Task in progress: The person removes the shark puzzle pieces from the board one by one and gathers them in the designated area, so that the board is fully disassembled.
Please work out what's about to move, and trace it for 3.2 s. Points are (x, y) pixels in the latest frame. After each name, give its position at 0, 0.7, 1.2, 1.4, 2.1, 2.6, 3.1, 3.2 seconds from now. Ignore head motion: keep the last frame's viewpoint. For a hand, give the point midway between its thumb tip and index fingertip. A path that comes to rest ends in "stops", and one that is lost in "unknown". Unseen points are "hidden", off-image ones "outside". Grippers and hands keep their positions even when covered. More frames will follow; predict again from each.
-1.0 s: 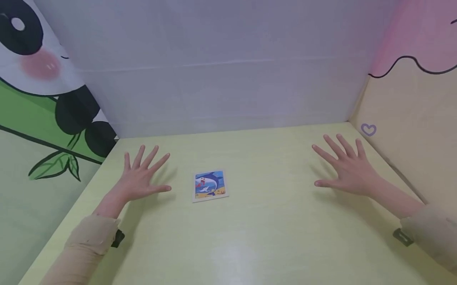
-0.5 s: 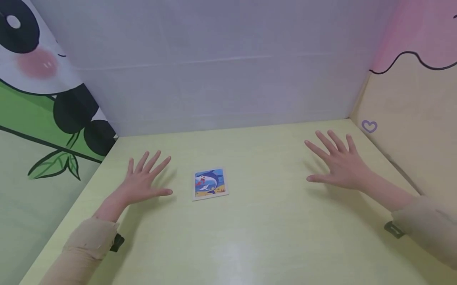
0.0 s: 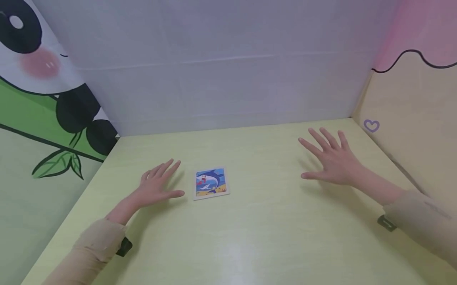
shark puzzle board: (211, 183) (211, 183) (212, 182) (214, 182) (222, 180) (225, 180) stops
light blue corner puzzle piece: (220, 172) (220, 172) (221, 172) (223, 171) (230, 170) (233, 169) stops
dark blue edge puzzle piece: (211, 173) (211, 173) (212, 172) (213, 172) (221, 170) (224, 169) stops
blue and white corner puzzle piece: (201, 175) (201, 175) (202, 174) (204, 173) (212, 172) (215, 171) stops
left hand: (176, 176) (187, 182) (192, 185) (194, 184) (201, 183) (204, 182) stops
right hand: (295, 158) (286, 155) (268, 150) (259, 150) (231, 154) (226, 164) (229, 169) (229, 169)

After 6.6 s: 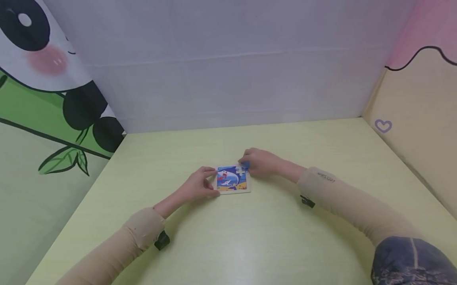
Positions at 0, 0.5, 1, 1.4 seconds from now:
light blue corner puzzle piece: hidden (265, 158) (287, 154) (301, 153)

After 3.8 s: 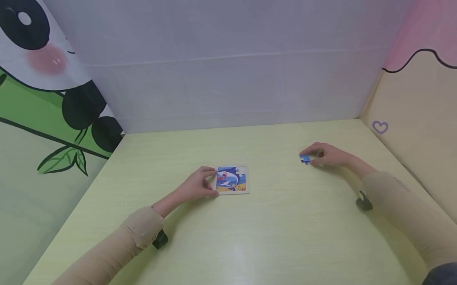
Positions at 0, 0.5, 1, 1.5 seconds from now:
right hand: (298, 159) (299, 159) (298, 158) (280, 152)

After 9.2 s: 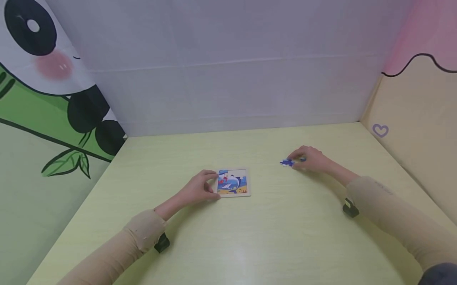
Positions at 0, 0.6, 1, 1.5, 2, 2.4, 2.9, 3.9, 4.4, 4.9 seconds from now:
right hand: (283, 163) (284, 162) (283, 162) (283, 162) (282, 163) (276, 160) (247, 163) (222, 179) (222, 180) (218, 173)

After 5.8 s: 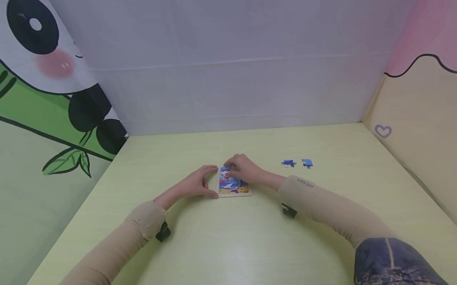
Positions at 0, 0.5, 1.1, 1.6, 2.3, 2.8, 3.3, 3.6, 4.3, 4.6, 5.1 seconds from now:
blue and white corner puzzle piece: (225, 170) (237, 164) (258, 158) (267, 159) (270, 164) stops
right hand: (219, 170) (232, 164) (252, 157) (262, 159) (265, 164) stops

